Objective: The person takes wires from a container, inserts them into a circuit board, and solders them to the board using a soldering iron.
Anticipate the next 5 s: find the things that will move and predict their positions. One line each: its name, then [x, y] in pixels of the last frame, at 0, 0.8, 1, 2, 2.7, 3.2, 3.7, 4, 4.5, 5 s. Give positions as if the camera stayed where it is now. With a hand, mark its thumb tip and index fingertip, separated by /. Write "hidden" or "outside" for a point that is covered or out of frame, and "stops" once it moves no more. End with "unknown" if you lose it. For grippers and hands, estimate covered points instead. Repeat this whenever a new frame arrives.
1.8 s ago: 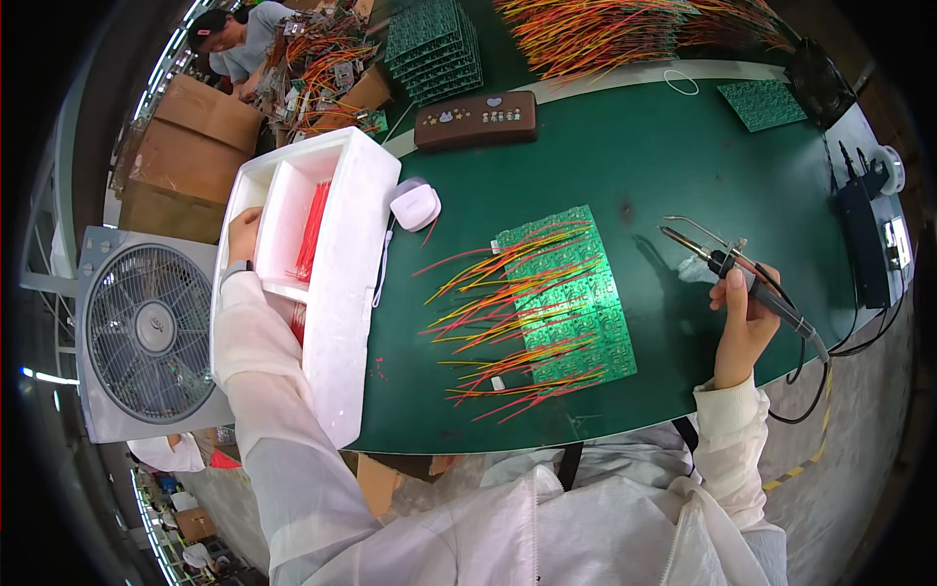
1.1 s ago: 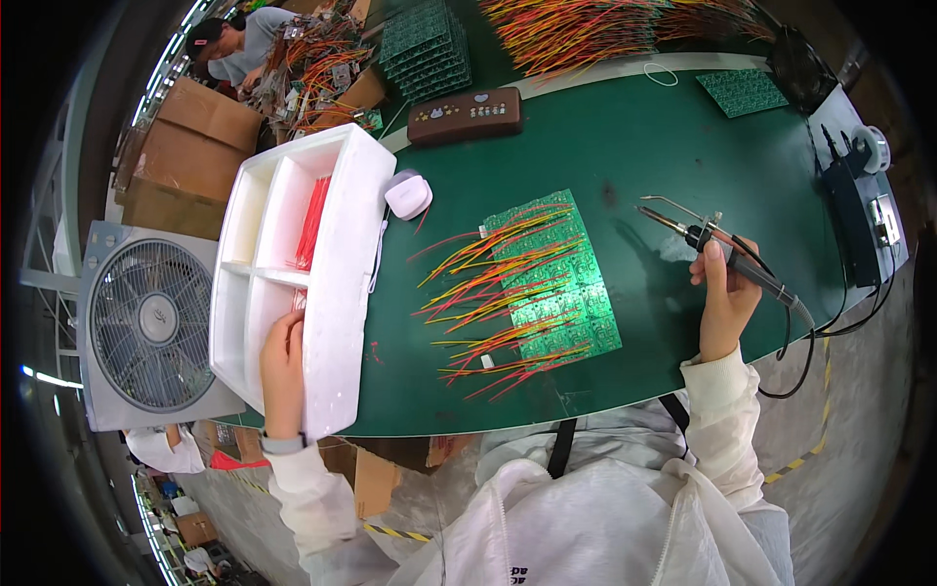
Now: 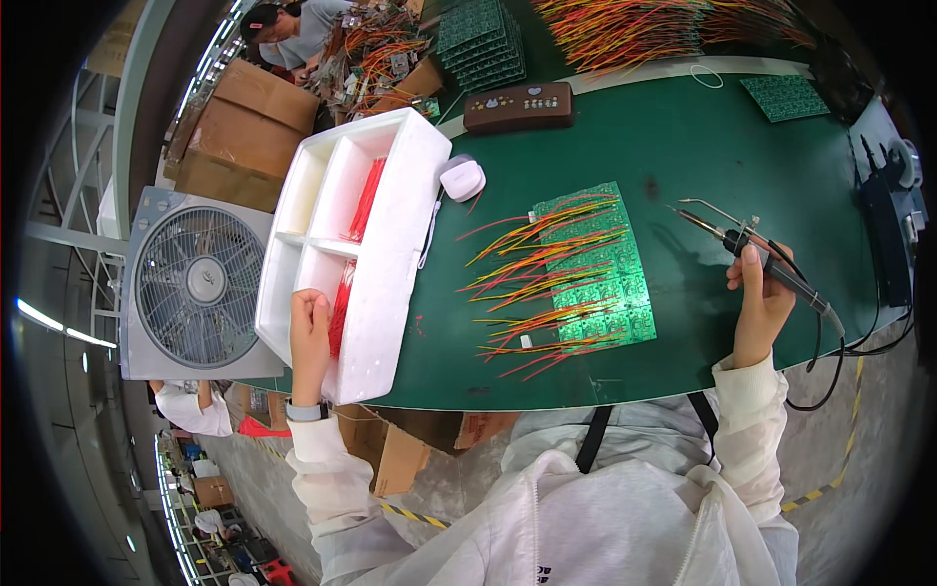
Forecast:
soldering iron with solder feeder: [754, 252] [754, 255] [751, 255] [746, 276] [726, 304] [720, 304] [720, 306] [721, 314] [700, 333] [723, 322]
red wire: [328, 305] [584, 266] [588, 278] [600, 266] [625, 278] stops
left hand: [324, 299]/[325, 302] [579, 257]/[579, 259] [584, 261]/[582, 262] [585, 275]/[584, 260] [612, 281]/[610, 273] stops
right hand: [748, 248]/[750, 239] [750, 250]/[752, 247] [747, 254]/[750, 249] [745, 275]/[753, 268] [722, 303]/[734, 301] [714, 303]/[729, 302] [709, 307]/[733, 307] [702, 321]/[730, 313] [680, 339]/[706, 308] [697, 335]/[731, 310]

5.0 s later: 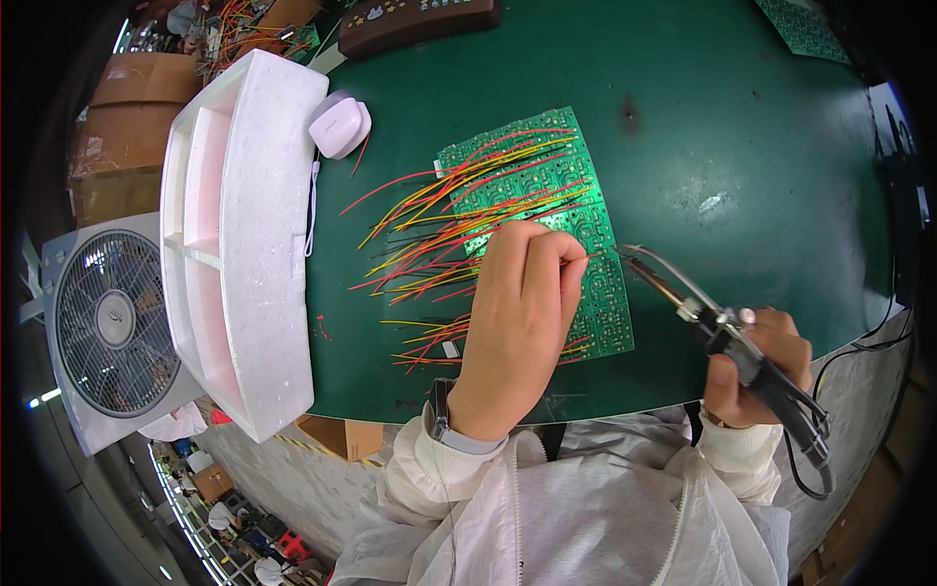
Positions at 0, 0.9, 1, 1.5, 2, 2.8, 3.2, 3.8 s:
soldering iron with solder feeder: [736, 347] [723, 344] [724, 341] [722, 347] [722, 349] [783, 276] [800, 264] [817, 261]
green circuit board with wires: [543, 227] [543, 227] [543, 227] [543, 227] [543, 227] [538, 235] [515, 213] [566, 85]
red wire: [591, 256] [596, 256] [596, 256] [598, 259] [599, 257] [579, 147] stops
left hand: [572, 262]/[569, 253] [573, 263]/[571, 255] [574, 265]/[569, 260] [571, 265]/[572, 258] [573, 265]/[571, 256] [533, 369]/[547, 346] [442, 334]/[451, 329] [529, 163]/[535, 155]
right hand: [698, 363]/[748, 328] [690, 357]/[739, 327] [686, 353]/[735, 323] [686, 356]/[736, 327] [685, 358]/[734, 330] [773, 285]/[796, 269] [790, 267]/[797, 251] [818, 263]/[817, 244]

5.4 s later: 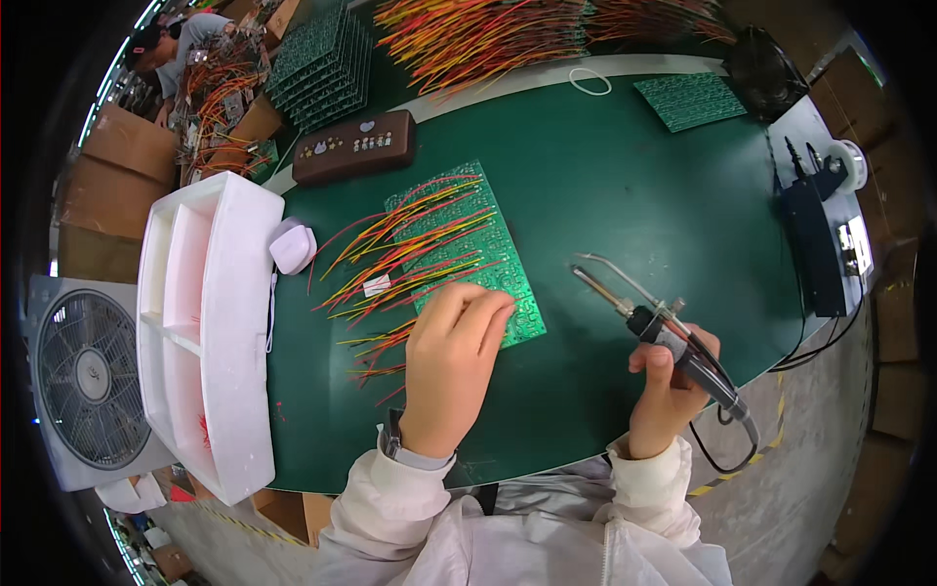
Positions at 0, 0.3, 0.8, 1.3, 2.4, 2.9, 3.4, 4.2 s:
soldering iron with solder feeder: [666, 337] [643, 329] [644, 340] [642, 340] [617, 364] [631, 354] [652, 353] [695, 288]
red wire: [515, 300] [518, 309] [526, 309] [526, 311] [526, 307] [529, 304] [506, 307] [469, 311]
left hand: [499, 311]/[497, 302] [498, 312]/[495, 304] [498, 314]/[496, 305] [498, 312]/[497, 301] [497, 312]/[496, 303] [499, 311]/[499, 301] [500, 312]/[499, 300] [175, 403]/[169, 392]
right hand: [647, 340]/[667, 327] [622, 340]/[652, 320] [631, 338]/[655, 335] [629, 336]/[651, 335] [586, 377]/[626, 344] [599, 366]/[630, 335] [619, 373]/[662, 340] [687, 294]/[697, 275]

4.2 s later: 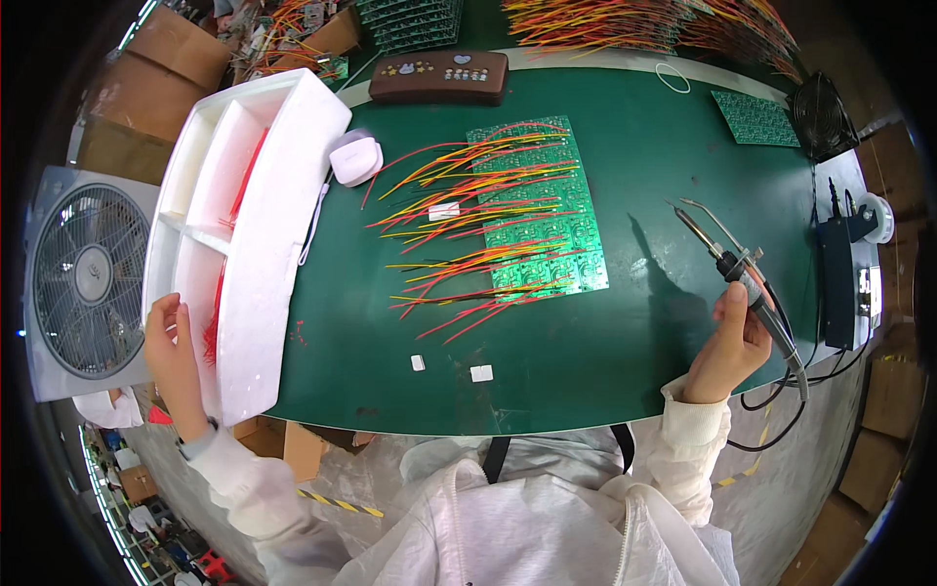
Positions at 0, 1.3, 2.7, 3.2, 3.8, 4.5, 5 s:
soldering iron with solder feeder: [744, 281] [725, 295] [725, 296] [711, 334] [698, 338] [693, 343] [691, 343]
red wire: hidden hidden [343, 363] [579, 293] [589, 290] stops
left hand: [179, 312]/[174, 300] [200, 306]/[206, 301] [335, 367]/[333, 359] [562, 304]/[566, 296] [567, 297]/[577, 290] stops
right hand: [738, 284]/[745, 270] [720, 299]/[729, 288] [718, 301]/[730, 289] [707, 329]/[716, 327] [691, 338]/[701, 340] [679, 345]/[699, 346] [677, 347]/[700, 346]

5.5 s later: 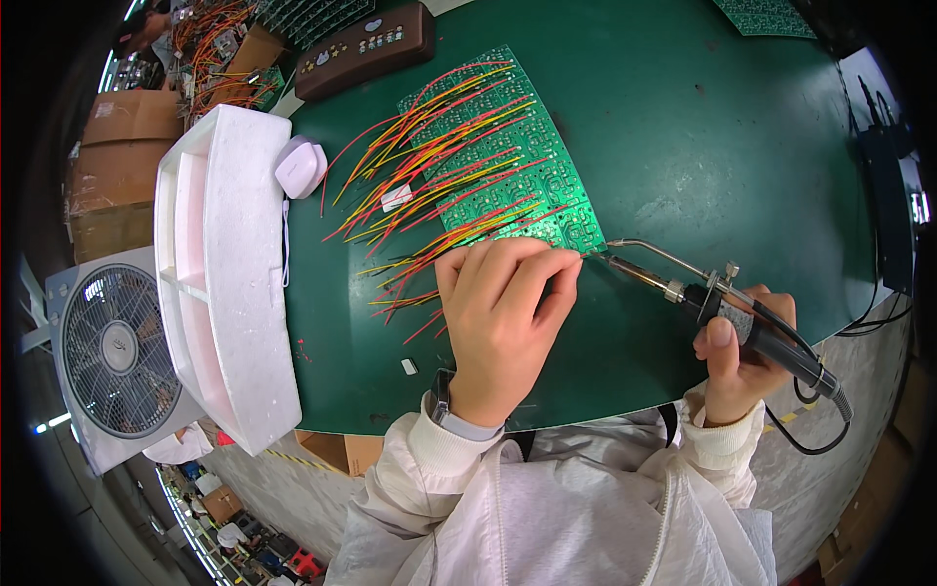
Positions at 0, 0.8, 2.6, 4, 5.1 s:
soldering iron with solder feeder: [725, 311] [710, 340] [704, 343] [767, 212] [758, 220]
red wire: [586, 256] [585, 256] hidden [573, 338] [573, 338]
right hand: [705, 321]/[736, 314] [686, 349]/[724, 320] [684, 355]/[720, 327] [752, 216]/[765, 192] [749, 226]/[759, 209]

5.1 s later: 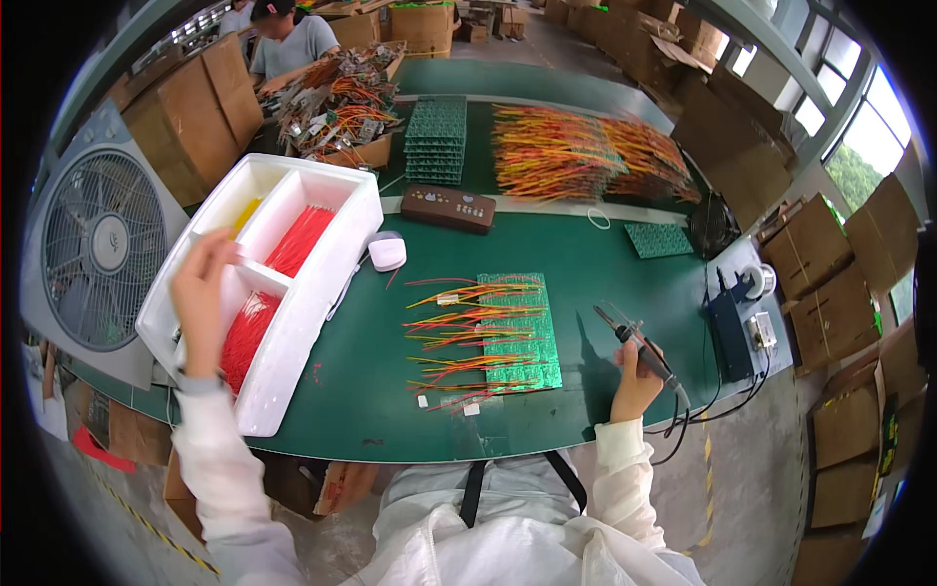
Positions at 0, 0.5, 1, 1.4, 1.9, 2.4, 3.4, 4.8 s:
soldering iron with solder feeder: [635, 343] [632, 346] [625, 367] [620, 366] [620, 366] [620, 366] [624, 352] [650, 349]
black wire: [242, 246] [399, 295] [545, 336] [546, 335] [547, 335] [548, 333] [549, 333] hidden
left hand: [224, 245]/[231, 235] [535, 334]/[534, 330] [530, 342]/[534, 336] [530, 342]/[534, 337] [530, 343]/[534, 337] [534, 341]/[537, 336] [535, 341]/[539, 334] [396, 292]/[397, 270]
right hand: [630, 344]/[636, 339] [624, 348]/[634, 342] [616, 366]/[629, 366] [611, 365]/[626, 367] [611, 367]/[624, 369] [604, 369]/[621, 353] [609, 359]/[622, 342] [653, 346]/[643, 346]

